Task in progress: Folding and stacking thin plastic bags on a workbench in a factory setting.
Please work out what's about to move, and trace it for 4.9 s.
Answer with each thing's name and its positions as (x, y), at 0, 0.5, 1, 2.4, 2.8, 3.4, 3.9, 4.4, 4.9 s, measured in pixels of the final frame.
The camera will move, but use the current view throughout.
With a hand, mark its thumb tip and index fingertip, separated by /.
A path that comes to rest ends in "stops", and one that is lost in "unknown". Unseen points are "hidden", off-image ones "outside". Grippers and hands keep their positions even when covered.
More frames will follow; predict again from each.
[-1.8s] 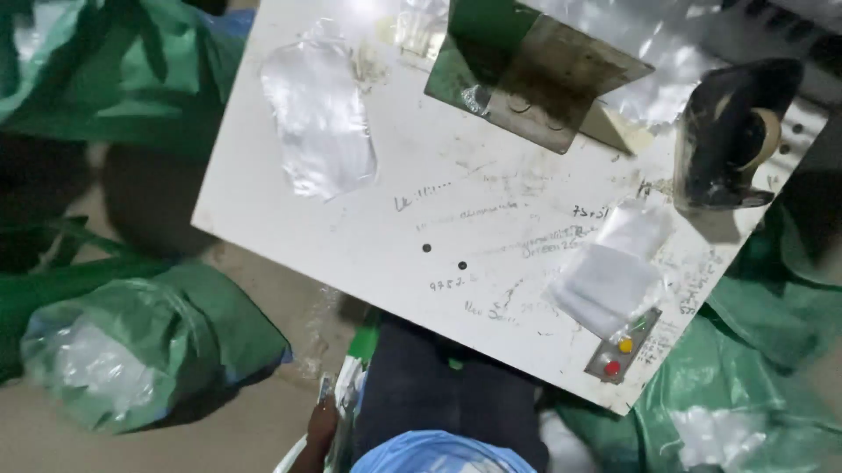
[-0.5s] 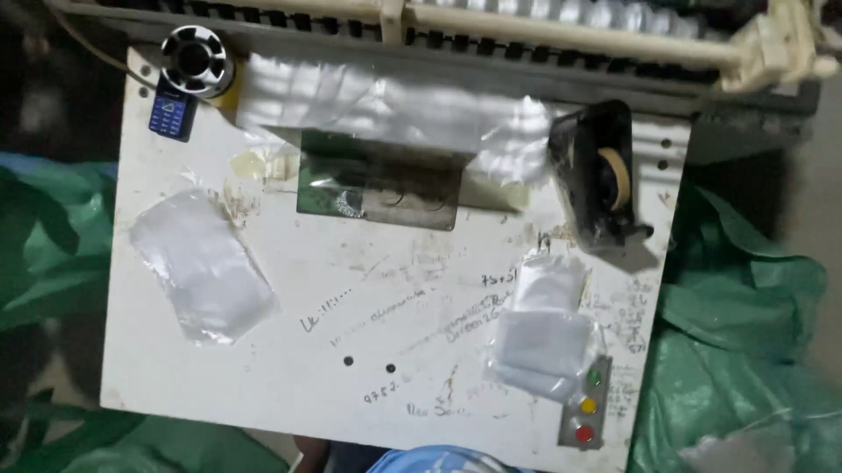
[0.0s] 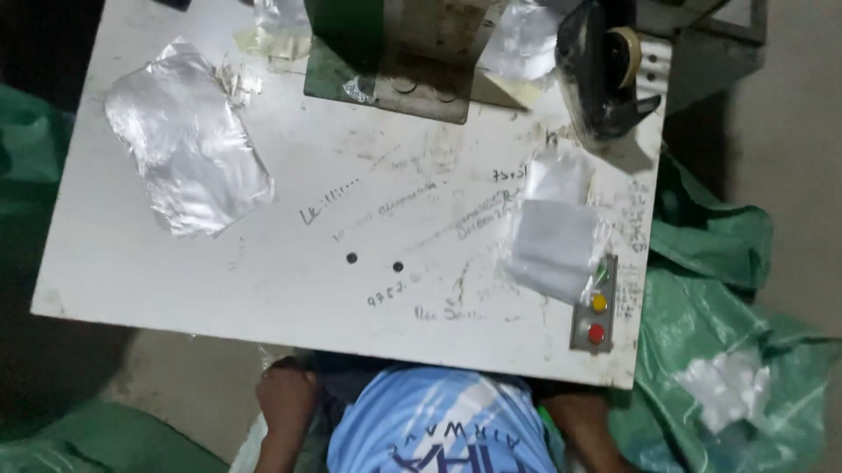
folded packet of plastic bags: (553, 246) (541, 222) (459, 204) (528, 217) stops
bundle of clear plastic bags: (524, 42) (524, 42) (524, 42) (511, 11) outside (554, 148) (452, 275) (472, 250) (466, 250)
bundle of clear plastic bags: (279, 16) (279, 16) (279, 16) outside outside (409, 162) (404, 141) stops
left hand: (307, 372)/(296, 381) (452, 252)/(452, 249) (446, 191)/(437, 161) outside outside (416, 130)/(366, 84) (442, 327)/(437, 309) (429, 262)/(415, 235) (415, 238)/(421, 219)
right hand: (531, 387)/(529, 392) (562, 198)/(578, 198) (435, 300)/(432, 250) outside outside (569, 167)/(599, 171) (468, 310)/(470, 297) (482, 258)/(487, 240) (446, 270)/(449, 259)

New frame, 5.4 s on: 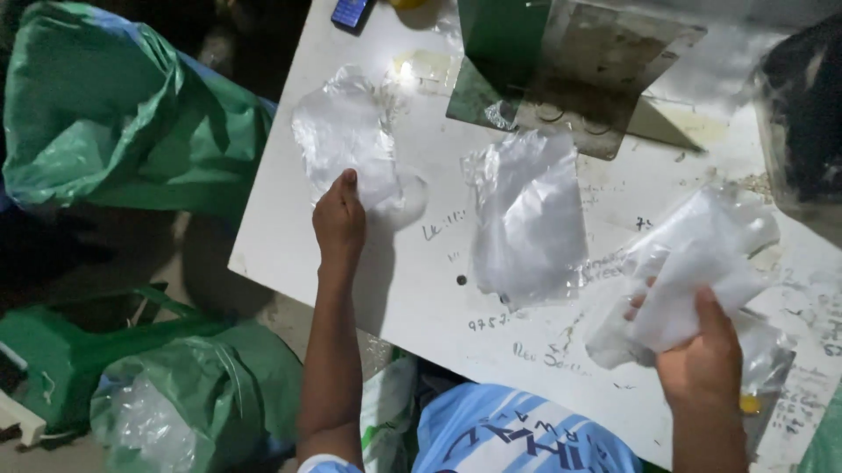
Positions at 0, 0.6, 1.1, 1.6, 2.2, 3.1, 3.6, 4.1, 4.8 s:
bundle of clear plastic bags: (691, 286) (573, 297) (600, 318) (630, 342) (618, 310) (684, 342) stops
bundle of clear plastic bags: (529, 217) (529, 217) (529, 217) (529, 217) (529, 217) (534, 204) (536, 217) (562, 243) (536, 319)
single clear plastic bag: (375, 191) (538, 342) (580, 348) (633, 357) (631, 311) (704, 349) stops
left hand: (345, 174)/(354, 209) (532, 277)/(531, 282) (563, 286)/(545, 293) (579, 306)/(580, 297) (650, 376)/(651, 363) (536, 259)/(516, 227) (521, 195)/(486, 182) (527, 250)/(525, 246) (492, 315)/(514, 308)
right hand: (699, 288)/(686, 265) (553, 297)/(562, 294) (545, 326)/(546, 316) (593, 311)/(591, 288) (598, 360)/(586, 334) outside/(806, 357) (603, 286)/(591, 258) (640, 217)/(607, 211) (571, 336)/(561, 316)

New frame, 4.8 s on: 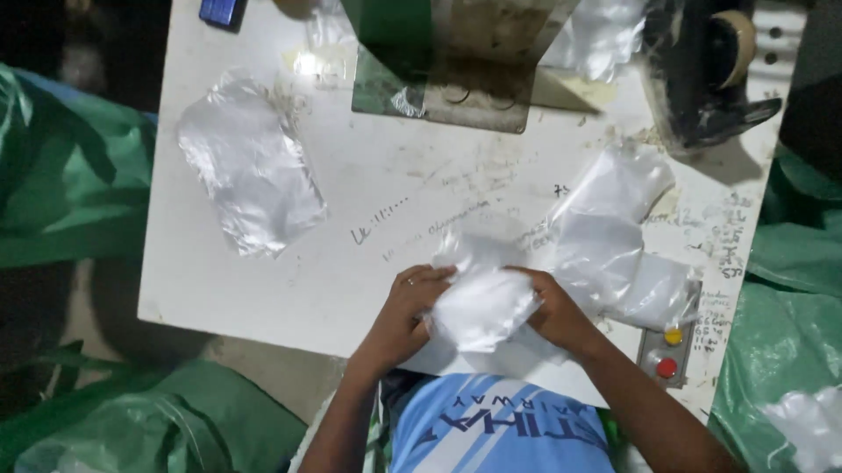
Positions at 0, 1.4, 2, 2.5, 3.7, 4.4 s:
bundle of clear plastic bags: (482, 300) (521, 290) (485, 285) (543, 276) (485, 268) (476, 296)
single clear plastic bag: hidden (257, 172) (381, 226) (432, 251) (483, 267) (474, 296)
left hand: (437, 307)/(457, 295) (311, 217)/(288, 209) (412, 251)/(403, 248) (440, 264)/(427, 269) (525, 314)/(525, 305) (476, 304)/(480, 273)
right hand: (515, 309)/(504, 292) (516, 288)/(519, 277) (476, 276)/(482, 265) (533, 274)/(556, 231) (519, 297)/(516, 301) (498, 279)/(497, 268)

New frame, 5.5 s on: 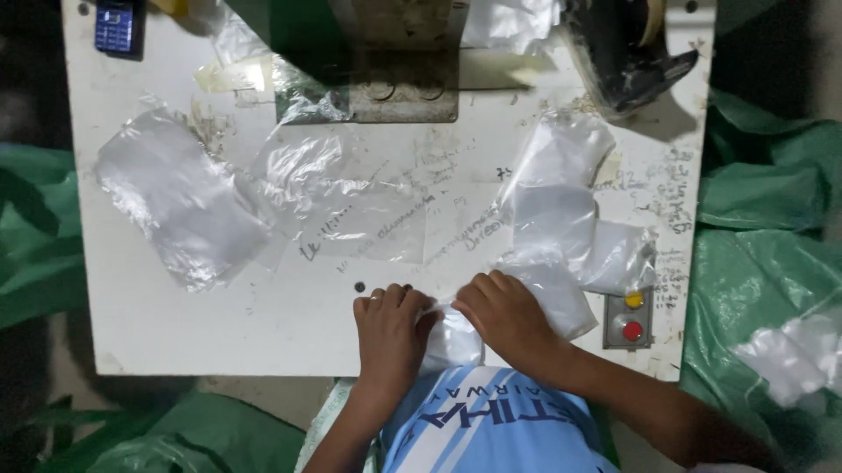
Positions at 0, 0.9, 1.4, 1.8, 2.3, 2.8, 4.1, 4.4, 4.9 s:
bundle of clear plastic bags: (558, 300) (558, 300) (558, 300) (540, 304) (497, 311) (494, 331) (494, 336) (495, 298) (504, 286)
bundle of clear plastic bags: (450, 336) (463, 270) (496, 287) (466, 197) (455, 187) stops
single clear plastic bag: (558, 300) (558, 300) (558, 300) (540, 304) (497, 311) (494, 331) (494, 336) (495, 298) (504, 286)
single clear plastic bag: (450, 336) (463, 270) (496, 287) (466, 197) (455, 187) stops
left hand: (435, 317)/(426, 309) (491, 302)/(482, 312) (510, 282)/(496, 287) (453, 188)/(417, 171) (490, 287)/(488, 254) (472, 310)/(466, 300) (473, 320)/(460, 317) (454, 308)/(453, 308) (509, 314)/(503, 319)
right hand: (455, 308)/(460, 301) (685, 99)/(702, 112) (518, 267)/(528, 278) (529, 287)/(564, 270) (480, 362)/(479, 316) (497, 321)/(500, 285) (494, 310)/(492, 295) (702, 69)/(719, 63) (645, 130)/(667, 153)

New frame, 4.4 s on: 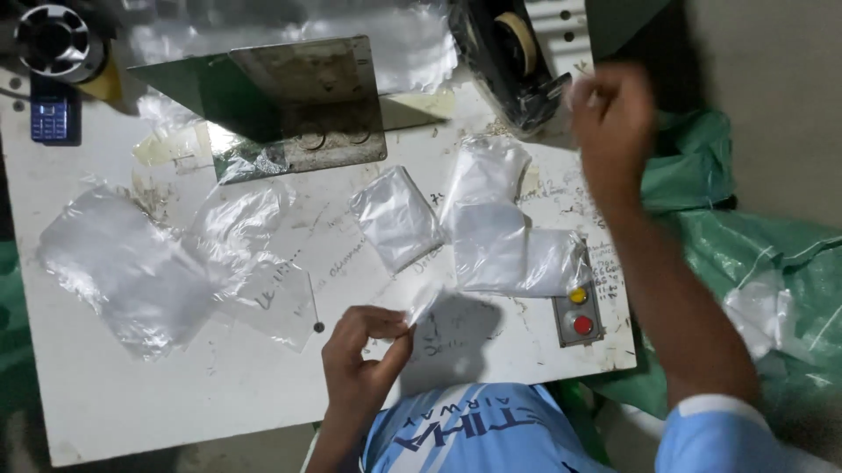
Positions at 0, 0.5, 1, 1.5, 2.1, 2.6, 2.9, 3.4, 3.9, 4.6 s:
bundle of clear plastic bags: (424, 310) (426, 299) (427, 318) (420, 240) (666, 151) hidden hidden hidden hidden hidden
bundle of clear plastic bags: (397, 218) (397, 218) (397, 218) (402, 206) (660, 152) hidden hidden hidden hidden hidden
single clear plastic bag: (424, 310) (426, 299) (427, 318) (420, 240) (666, 151) hidden hidden hidden hidden hidden
single clear plastic bag: (397, 218) (397, 218) (397, 218) (402, 206) (660, 152) hidden hidden hidden hidden hidden
left hand: (405, 329)/(402, 329) (456, 326)/(451, 331) (430, 288)/(415, 290) (269, 263)/(267, 261) (297, 304)/(311, 272) (293, 255)/(303, 237) (409, 280)/(413, 259) (375, 286)/(376, 270) (354, 277)/(350, 269) (177, 143)/(180, 152)
right hand: (578, 86)/(589, 80) (553, 142)/(575, 158) (437, 286)/(444, 264) (403, 224)/(415, 186) (646, 186)/(654, 183) (489, 245)/(506, 207) (490, 248)/(505, 214) (608, 216)/(602, 179) unknown

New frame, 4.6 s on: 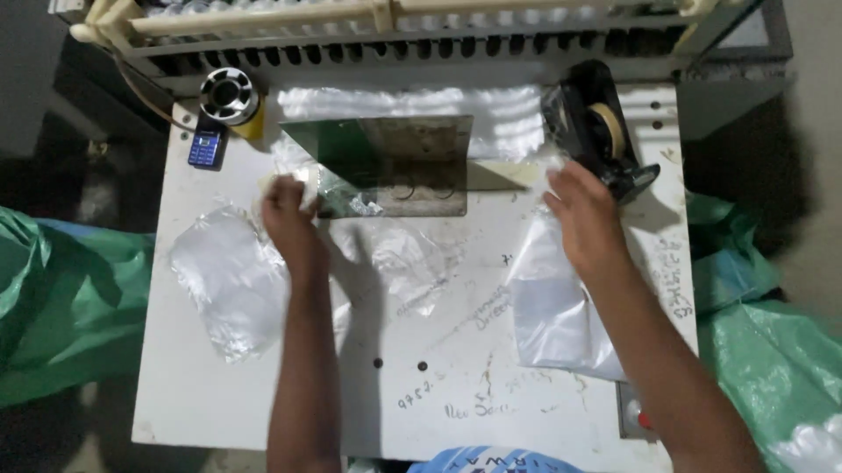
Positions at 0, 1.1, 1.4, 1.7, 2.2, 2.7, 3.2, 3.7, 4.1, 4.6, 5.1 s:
stack of clear plastic bags: (500, 121) (578, 295) (522, 373) (496, 412) (499, 446) (483, 412) (490, 444) (510, 396) (497, 399) (462, 421) (447, 406)
stack of clear plastic bags: (322, 112) (434, 298) (430, 291) stops
single clear plastic bag: hidden hidden hidden hidden hidden (225, 282) (224, 281) (258, 328) (296, 405) (362, 390) (437, 414)
left hand: (298, 184)/(298, 191) (426, 274)/(416, 255) (465, 362)/(415, 319) (483, 427)/(474, 453) outside (473, 411)/(463, 398) (274, 314)/(257, 315) (276, 351)/(280, 354) (274, 384)/(294, 383) (391, 382)/(376, 382) (421, 367)/(433, 378)
right hand: (553, 175)/(560, 162) (601, 289)/(622, 262) (559, 421)/(528, 358) (539, 440)/(505, 358) (527, 454)/(526, 420) (494, 418)/(499, 379) (494, 449)/(481, 427) (501, 389)/(503, 362) (488, 385)/(497, 357) (460, 413)/(461, 385) (462, 418)/(444, 398)

